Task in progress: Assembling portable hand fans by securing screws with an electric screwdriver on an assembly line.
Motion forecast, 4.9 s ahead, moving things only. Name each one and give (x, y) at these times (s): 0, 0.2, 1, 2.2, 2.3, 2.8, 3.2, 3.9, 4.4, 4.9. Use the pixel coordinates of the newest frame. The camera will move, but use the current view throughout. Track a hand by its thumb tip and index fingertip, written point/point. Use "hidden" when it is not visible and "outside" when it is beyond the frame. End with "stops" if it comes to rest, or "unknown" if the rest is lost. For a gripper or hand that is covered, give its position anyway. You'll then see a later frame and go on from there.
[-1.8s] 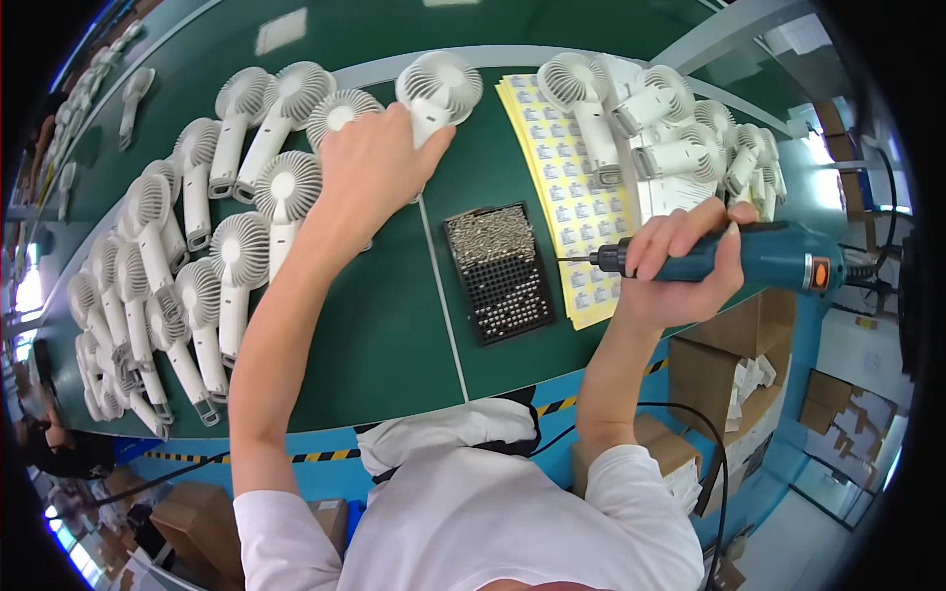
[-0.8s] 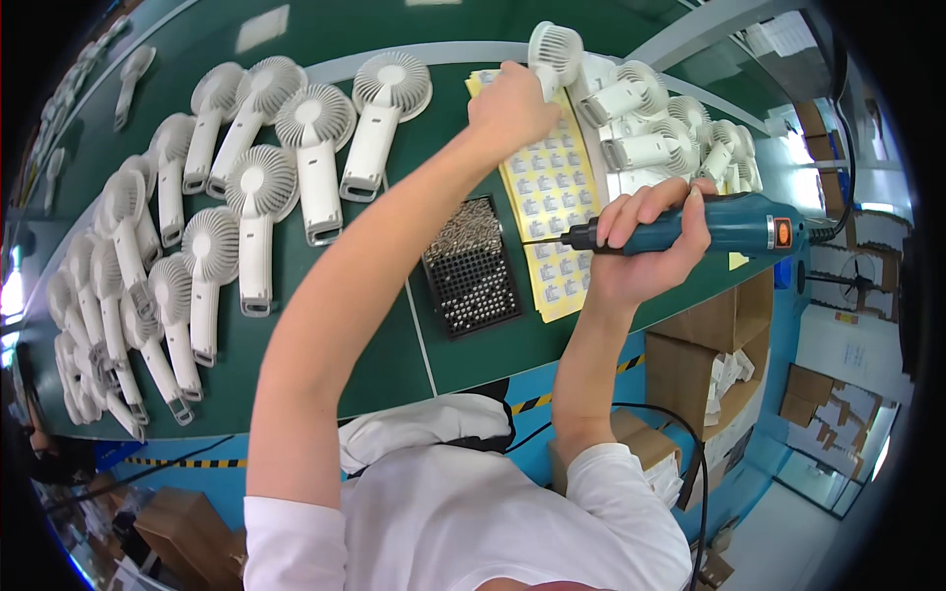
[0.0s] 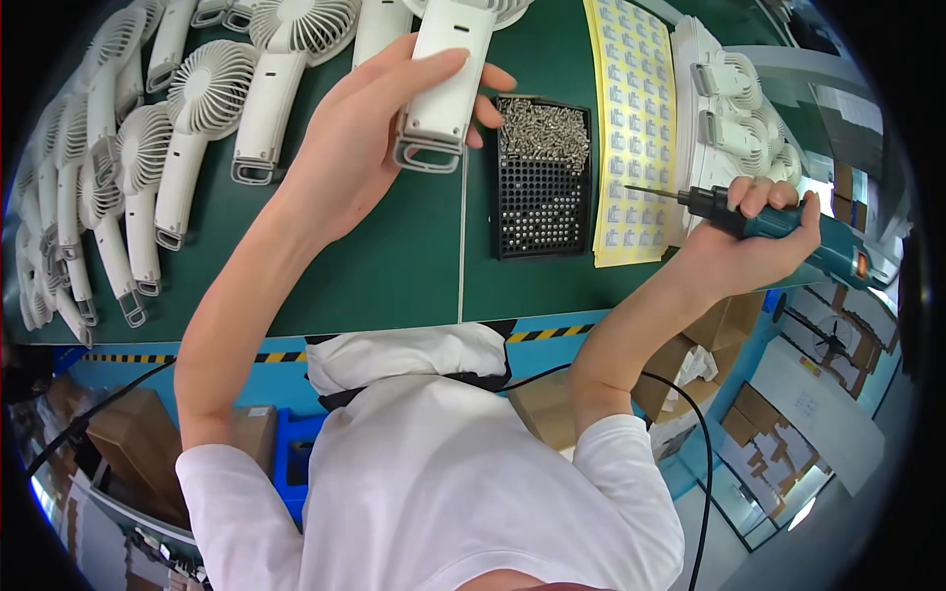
teal electric screwdriver: (783, 229) (773, 242) (749, 248) (616, 303) (624, 308) (718, 284) (710, 291) (657, 272) (724, 337) (762, 389)
white hand fan: (451, 52) (439, 85) (425, 95) (435, 99) (436, 100) (426, 110) (425, 110) (440, 105) (440, 93) (607, 25)
left hand: (456, 53)/(484, 60) (463, 101)/(477, 77) (463, 134)/(463, 97) (471, 138)/(469, 114) (470, 139)/(470, 114) (465, 143)/(462, 111) (463, 142)/(462, 111) (469, 146)/(464, 121) (477, 142)/(470, 101) (653, 31)/outside
right hand: (810, 206)/(791, 200) (786, 201)/(745, 202) (735, 180)/(743, 168) (696, 345)/(708, 246) (706, 353)/(719, 252) (745, 242)/(751, 208) (726, 244)/(733, 206) (725, 285)/(726, 197) (771, 359)/(797, 290) (778, 381)/(796, 348)

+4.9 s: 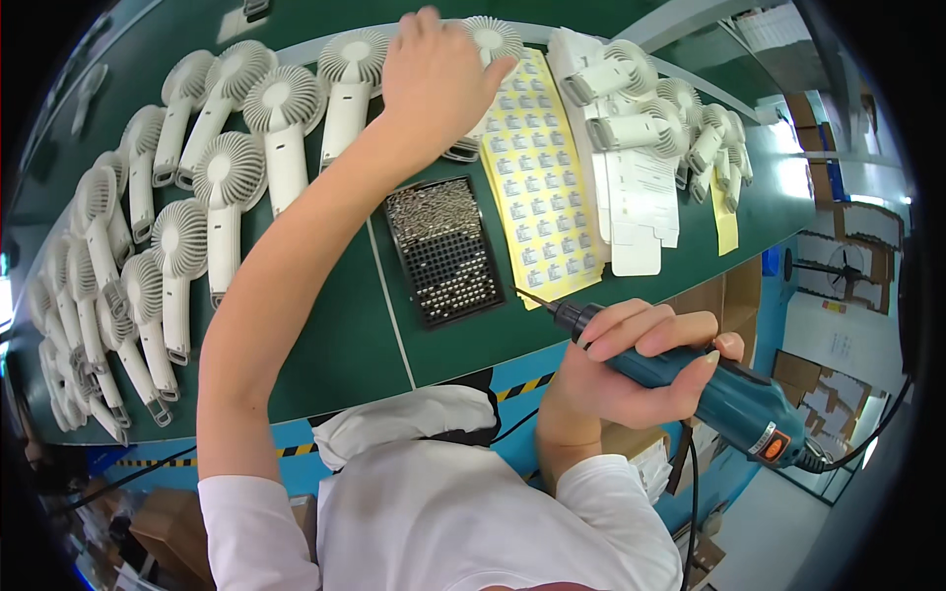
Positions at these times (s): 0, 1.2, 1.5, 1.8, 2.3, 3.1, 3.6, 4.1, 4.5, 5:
teal electric screwdriver: (695, 381) (629, 266) (631, 298) (535, 345) (532, 346) (526, 349) (566, 319) (565, 329) (504, 327) (463, 327)
white hand fan: (480, 77) (433, 119) stops
white hand fan: (608, 75) (302, 205) (329, 221) (336, 221) (340, 218) (342, 218) (339, 225) (345, 221) stops
left hand: (513, 65)/(461, 46) (322, 212)/(338, 184) (354, 235)/(363, 209) (367, 238)/(372, 216) stops
right hand: (714, 366)/(725, 324) (579, 211)/(596, 194) (630, 243)/(637, 218) (610, 344)/(569, 273) unknown

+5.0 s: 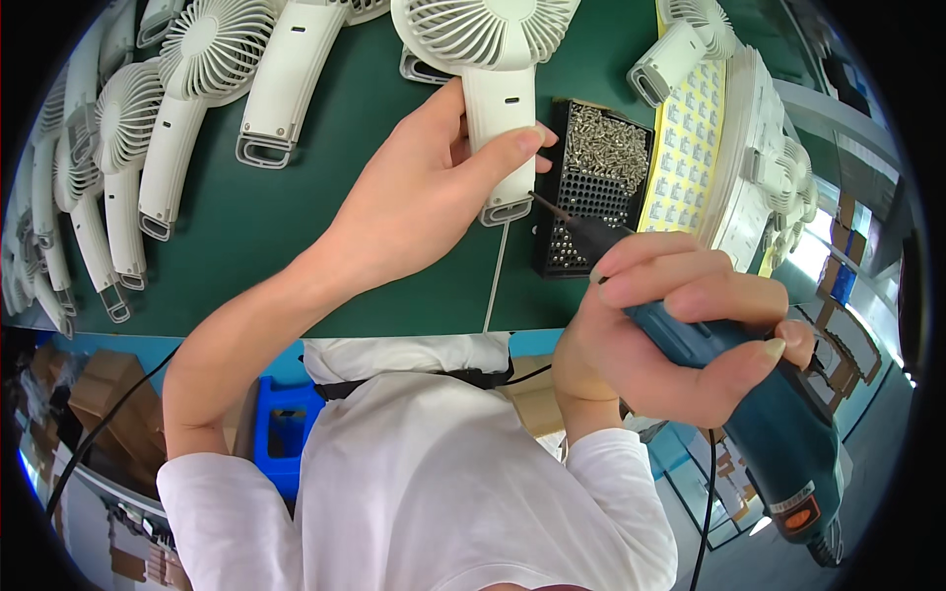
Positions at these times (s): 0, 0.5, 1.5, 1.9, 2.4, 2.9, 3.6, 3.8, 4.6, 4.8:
teal electric screwdriver: (732, 362) (806, 367) (786, 340) (798, 341) (804, 334) (781, 347) (785, 335) (783, 329) (749, 372) (705, 400)
white hand fan: (498, 89) (724, 109) (709, 100) stops
white hand fan: hidden hidden outside hidden (366, 95) (462, 62) (501, 80) (487, 78) (500, 77) (490, 74)
left hand: (538, 133)/(531, 112) (734, 150)/(686, 119) outside unknown
right hand: (779, 373)/(802, 311) (828, 350)/(839, 334) (789, 268)/(795, 271) (801, 283)/(817, 282) (828, 304)/(828, 281) (797, 298)/(797, 283) (796, 281)/(795, 270) (793, 277)/(795, 263) (815, 395)/(814, 349) (774, 461)/(804, 396)

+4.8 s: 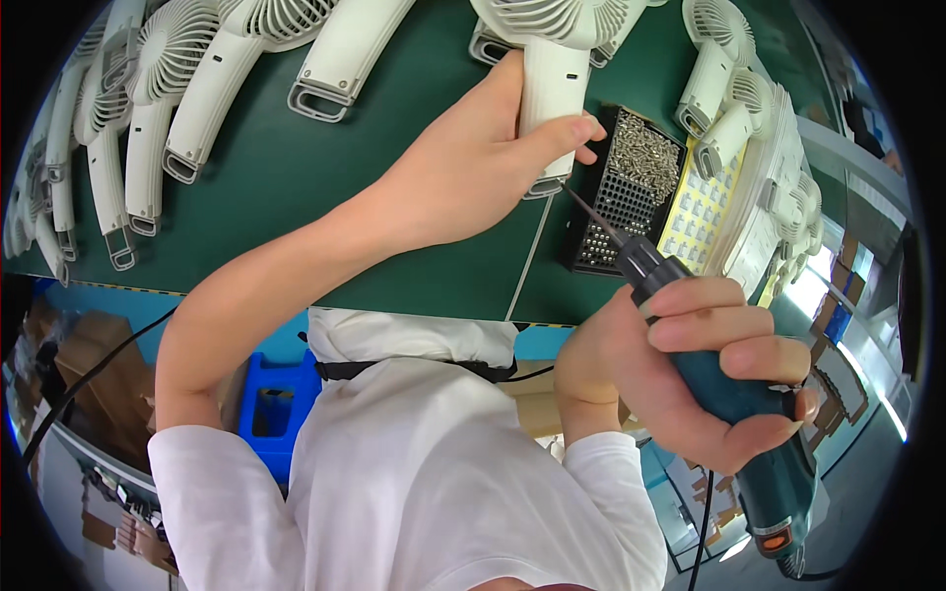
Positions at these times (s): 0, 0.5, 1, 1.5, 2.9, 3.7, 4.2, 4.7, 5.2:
teal electric screwdriver: (732, 392) (731, 357) (764, 371) (751, 365) (757, 364) (805, 374) (803, 350) (809, 316) (786, 286)
white hand fan: (554, 71) (563, 72) (553, 85) (564, 90) (551, 81) (552, 68) (684, 19) (706, 27) (706, 27)
left hand: (596, 126)/(588, 88) (604, 131)/(589, 98) (596, 123)/(586, 97) (587, 189)/(630, 148) (590, 130)/(579, 104) (592, 134)/(580, 100) (698, 68)/(652, 49) (773, 38)/(754, 12) (776, 35)/outside
right hand: (790, 450)/(819, 387) (798, 410)/(820, 327) (798, 354)/(815, 320) (785, 355)/(783, 327) (822, 398)/(826, 335) (834, 362)/(849, 329) (821, 304)/(825, 300) (807, 260)/(815, 256) (786, 236)/(791, 231)

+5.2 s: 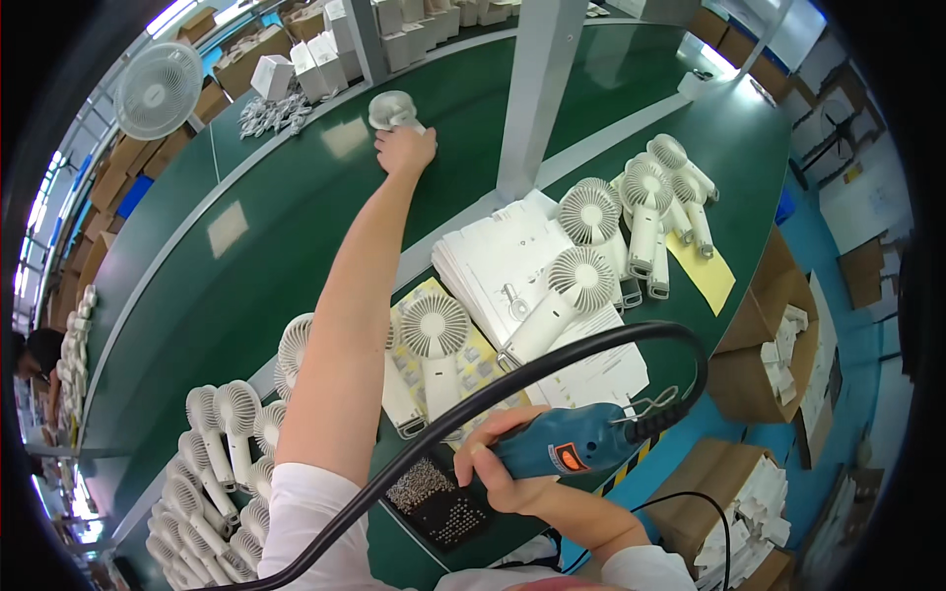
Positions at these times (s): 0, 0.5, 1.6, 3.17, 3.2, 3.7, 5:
teal electric screwdriver: (547, 446) (560, 447) (525, 543) outside outside outside outside
white hand fan: (402, 121) (394, 143) (350, 505) (365, 501) (366, 501) (368, 500) (367, 508)
left hand: (432, 129)/(388, 131) (392, 139)/(411, 159) (358, 514)/(349, 487) (383, 516)/(384, 492) (384, 515)/(384, 491) (386, 516)/(382, 489) (381, 519)/(387, 495)
right hand: (472, 456)/(493, 424) (498, 452)/(507, 423) (497, 519)/(481, 496) outside outside outside (431, 588)/(416, 565)

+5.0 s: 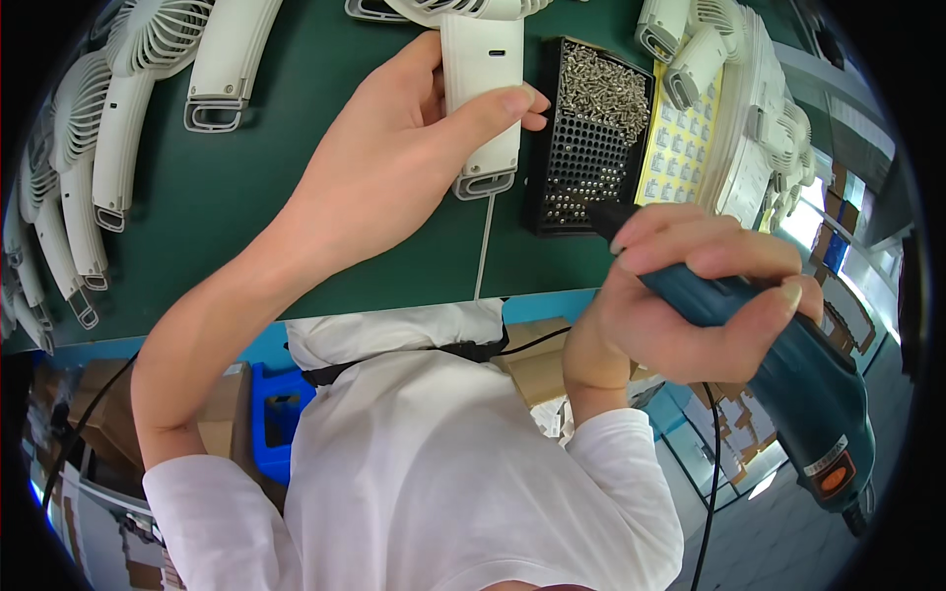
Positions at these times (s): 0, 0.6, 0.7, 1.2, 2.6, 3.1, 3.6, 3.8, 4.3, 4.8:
teal electric screwdriver: (754, 332) (745, 359) (741, 357) (782, 357) (776, 353) (803, 340) (805, 314) (802, 323) (793, 324) (785, 326)
white hand fan: (482, 59) (485, 55) (488, 57) (489, 38) hidden hidden hidden hidden hidden hidden
white hand fan: (773, 130) (773, 130) (773, 130) (773, 130) (769, 130) (785, 42) outside outside (484, 40) (484, 39)
left hand: (531, 92)/(524, 73) (533, 89)/(521, 75) (534, 92)/(523, 75) (528, 89)/(521, 72) (762, 140)/(758, 97) (797, 99)/(749, 67) (580, 15)/outside (519, 49)/(524, 19) (530, 82)/(531, 54) (528, 73)/(535, 46)
right hand: (793, 319)/(810, 258) (815, 420)/(848, 338) (813, 415)/(845, 329) (816, 382)/(851, 316) (782, 312)/(787, 301) (816, 308)/(817, 283) (833, 302)/(831, 269) (831, 297)/(832, 261) (807, 278)/(803, 246) (808, 279)/(793, 251)

